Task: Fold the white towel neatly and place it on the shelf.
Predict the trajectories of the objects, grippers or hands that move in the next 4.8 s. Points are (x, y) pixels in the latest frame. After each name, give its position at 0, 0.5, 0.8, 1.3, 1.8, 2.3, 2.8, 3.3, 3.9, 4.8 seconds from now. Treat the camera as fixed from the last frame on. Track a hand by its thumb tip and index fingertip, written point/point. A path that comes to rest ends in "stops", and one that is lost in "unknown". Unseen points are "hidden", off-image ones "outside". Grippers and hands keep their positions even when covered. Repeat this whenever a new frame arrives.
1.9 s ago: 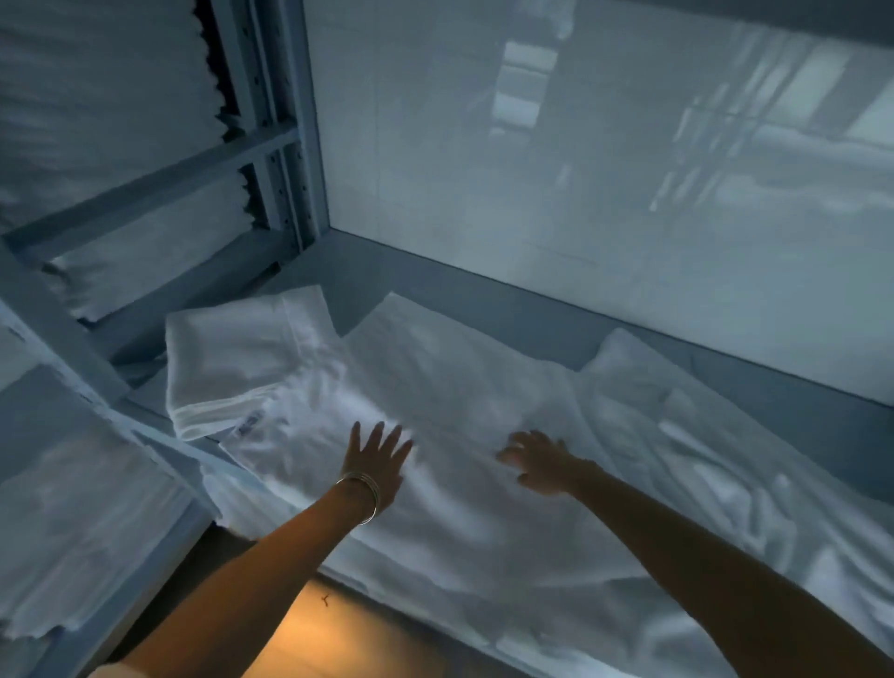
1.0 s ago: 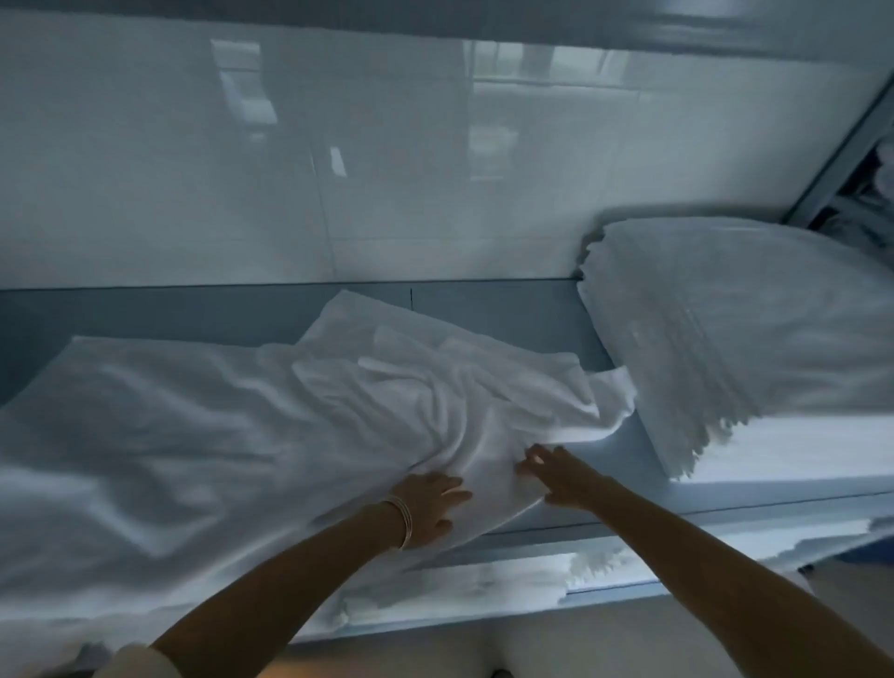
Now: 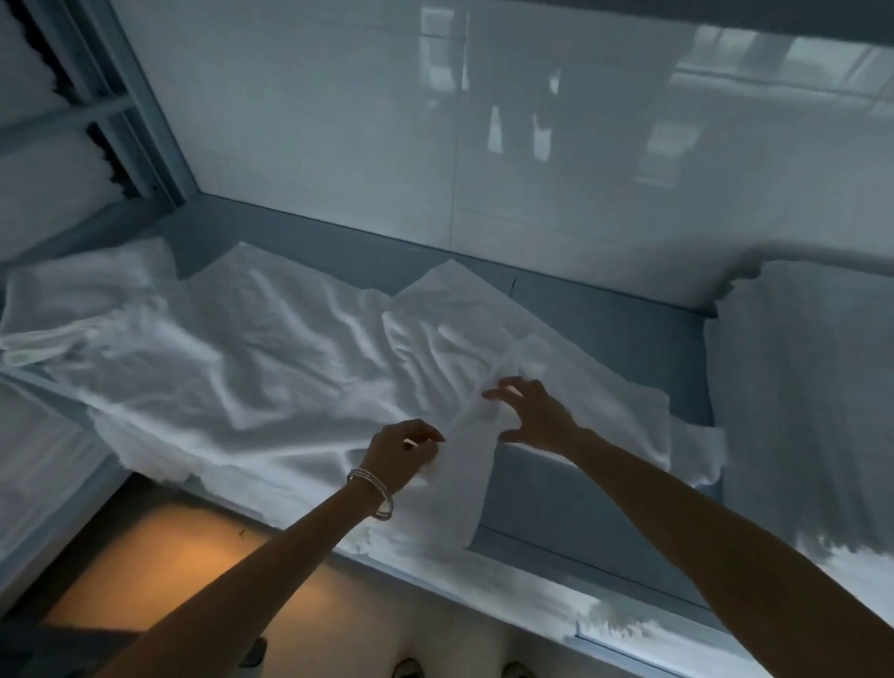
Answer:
white towel with label: (286, 377) (351, 383) (419, 389) (365, 415) (258, 420) (235, 381) (229, 364) (215, 362) (213, 358) (297, 363)
left hand: (428, 447)/(440, 447) (509, 472)/(528, 445) (595, 469)/(602, 468) (455, 520)/(429, 496) (105, 458)/(90, 469) (23, 387)/(24, 399) (64, 376)/(35, 371) (84, 370)/(69, 363) (70, 371)/(64, 374) (200, 421)/(209, 430)
right hand: (500, 434)/(489, 392) (542, 327)/(525, 322) (659, 302)/(634, 298) (562, 306)/(554, 307) (367, 209)/(364, 210) (250, 174)/(254, 175) (215, 265)/(190, 245) (242, 384)/(242, 355) (230, 511)/(241, 421) (290, 412)/(308, 385)

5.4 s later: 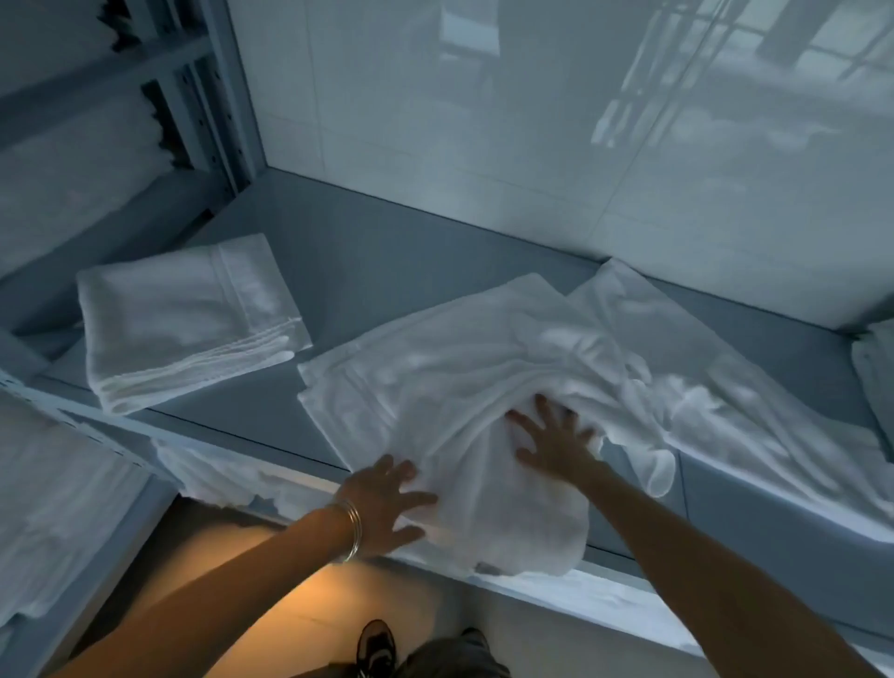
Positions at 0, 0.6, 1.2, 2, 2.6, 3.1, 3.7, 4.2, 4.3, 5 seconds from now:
white towel with label: (482, 419) (460, 414) (496, 399) (501, 376) (487, 385) (466, 382) (482, 389) (483, 405) stops
left hand: (427, 536)/(438, 497) (437, 511)/(453, 450) (408, 539)/(443, 485) (382, 282)/(388, 285) (344, 440)/(348, 433) (319, 439)/(315, 434) (339, 378)/(341, 374) (295, 499)/(316, 482) (288, 518)/(307, 498) (252, 513)/(296, 478)
right hand: (513, 451)/(511, 408) (565, 402)/(525, 387) (607, 595)/(600, 538) (693, 400)/(685, 393) (632, 466)/(632, 464) (560, 500)/(572, 488) (656, 449)/(646, 446) (622, 572)/(615, 561) (619, 582)/(614, 573) (601, 607)/(605, 564)

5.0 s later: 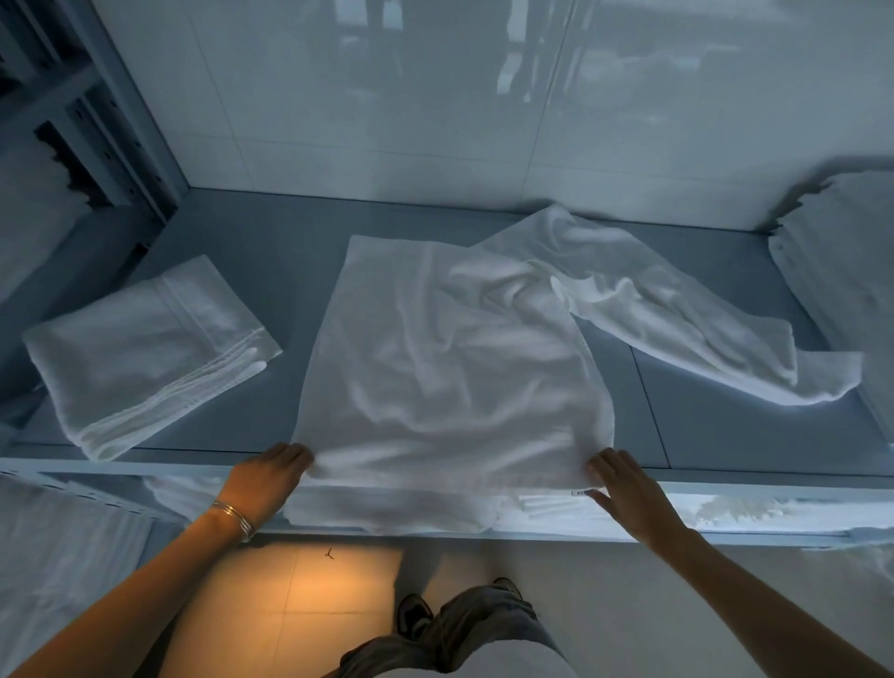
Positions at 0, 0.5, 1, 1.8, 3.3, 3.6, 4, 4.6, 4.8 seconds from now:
white towel with label: (454, 366) (448, 369) (436, 365) (553, 467) (458, 320) (465, 368) (463, 387) (470, 407) (464, 409)
left hand: (264, 517)/(298, 475) (296, 493)/(312, 470) (251, 501)/(271, 469) (102, 353)/(77, 351) (285, 169)/(289, 162) (325, 336)/(313, 333) (306, 497)/(318, 451) (358, 510)/(358, 502) (365, 488)/(365, 490)
right hand: (595, 514)/(591, 476) (591, 524)/(585, 484) (574, 492)/(575, 485) outside (605, 161)/(607, 164) (600, 308)/(604, 310) (626, 396)/(605, 390) (625, 407)/(617, 405) (628, 444)/(613, 422)

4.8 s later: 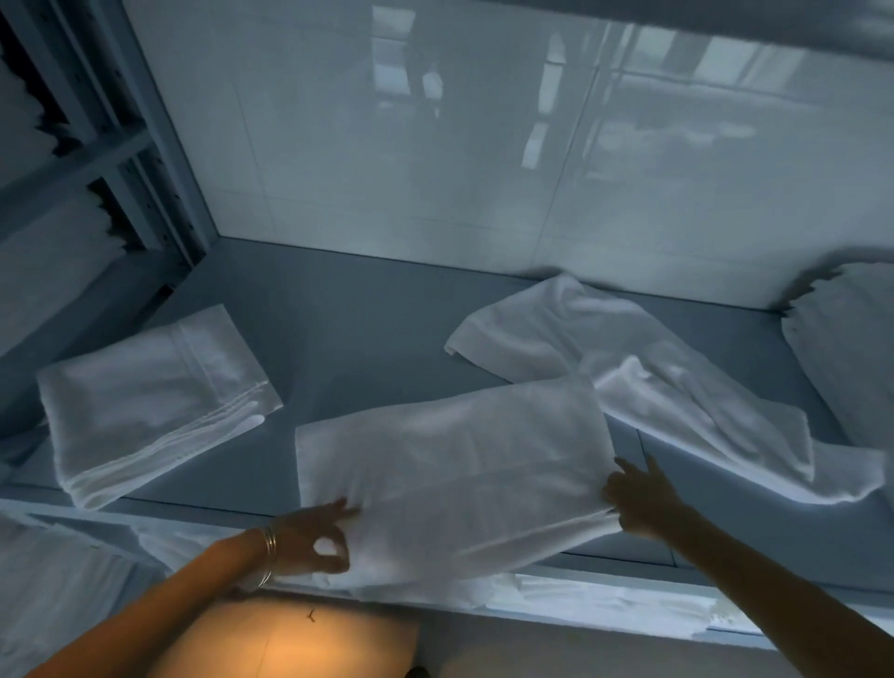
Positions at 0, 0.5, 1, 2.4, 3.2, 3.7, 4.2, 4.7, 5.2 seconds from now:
white towel with label: (458, 482) (445, 465) (404, 451) (470, 566) (436, 480) (431, 472) (414, 477) (230, 465) (156, 398)
left hand: (347, 563)/(346, 565) (305, 475)/(332, 434) (261, 541)/(313, 513) (395, 641)/(399, 607) (401, 487)/(389, 442) (403, 634)/(420, 550) (372, 567)/(378, 513) (72, 442)/outside (12, 373)/outside
right hand: (629, 535)/(614, 508) (464, 521)/(463, 483) (477, 472)/(443, 445) (539, 619)/(536, 615) (482, 484)/(472, 442) (468, 584)/(453, 489) (489, 563)/(446, 501) (292, 360)/(302, 365) (232, 308)/(234, 314)

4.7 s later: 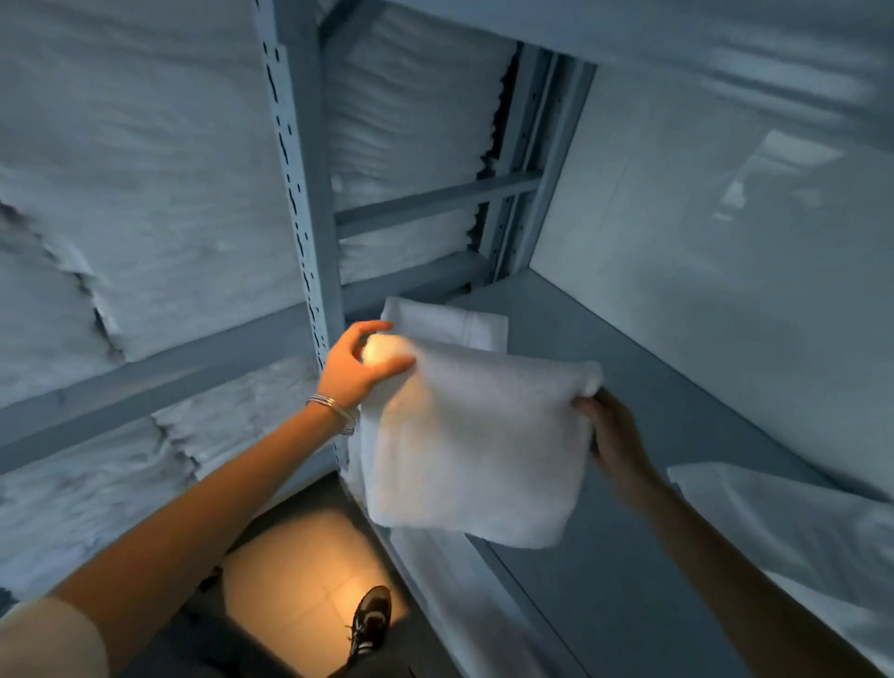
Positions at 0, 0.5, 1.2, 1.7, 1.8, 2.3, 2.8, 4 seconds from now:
white towel with label: (478, 440) (470, 402) (462, 373) (473, 398) (490, 421) (512, 435) (509, 456) (483, 360)
small folded white towel: (444, 324) (444, 324) (444, 324) (444, 398) hidden hidden hidden hidden
left hand: (418, 359)/(395, 328) (395, 295)/(380, 270) (394, 324)/(387, 299) (427, 393)/(405, 349) (449, 434)/(438, 396) (469, 422)/(478, 394) (474, 464)/(500, 428) (619, 505)/(668, 493)
right hand: (566, 398)/(564, 406) (525, 328)/(526, 333) (487, 355)/(500, 352) (514, 375)/(535, 360) (527, 379)/(545, 355) (535, 489)/(547, 453) (515, 536)/(557, 481) outside

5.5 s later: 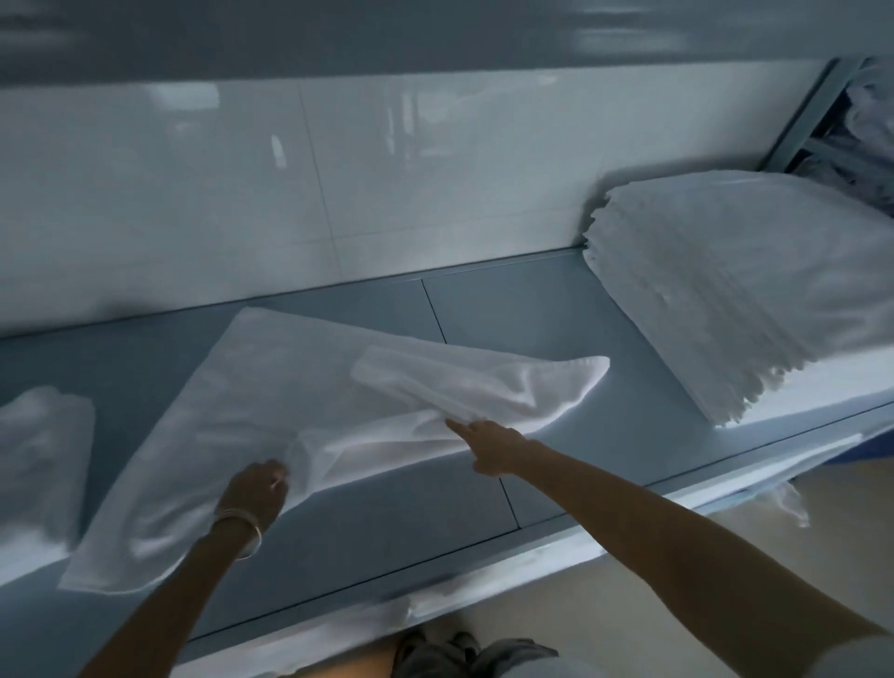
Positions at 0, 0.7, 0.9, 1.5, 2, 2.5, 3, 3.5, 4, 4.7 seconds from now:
white towel with stitched hem: (328, 412) (323, 423) (325, 425) (353, 404) (325, 413) (396, 408) (419, 412) (451, 405) (449, 406) (445, 420)
left hand: (279, 485)/(276, 480) (367, 531)/(377, 528) (372, 518)/(370, 520) (368, 431)/(371, 399) (408, 508)/(410, 440) (428, 500)/(438, 413) (484, 498)/(459, 436) (502, 478)/(471, 422) (482, 486)/(442, 433) (506, 491)/(486, 444)
right hand: (481, 460)/(449, 415) (413, 439)/(360, 422) (405, 489)/(416, 472) (550, 492)/(549, 459) (448, 464)/(419, 437) (650, 414)/(648, 400) (577, 436)/(562, 412) (604, 441)/(596, 410) (583, 439)/(568, 404) (663, 500)/(620, 438)

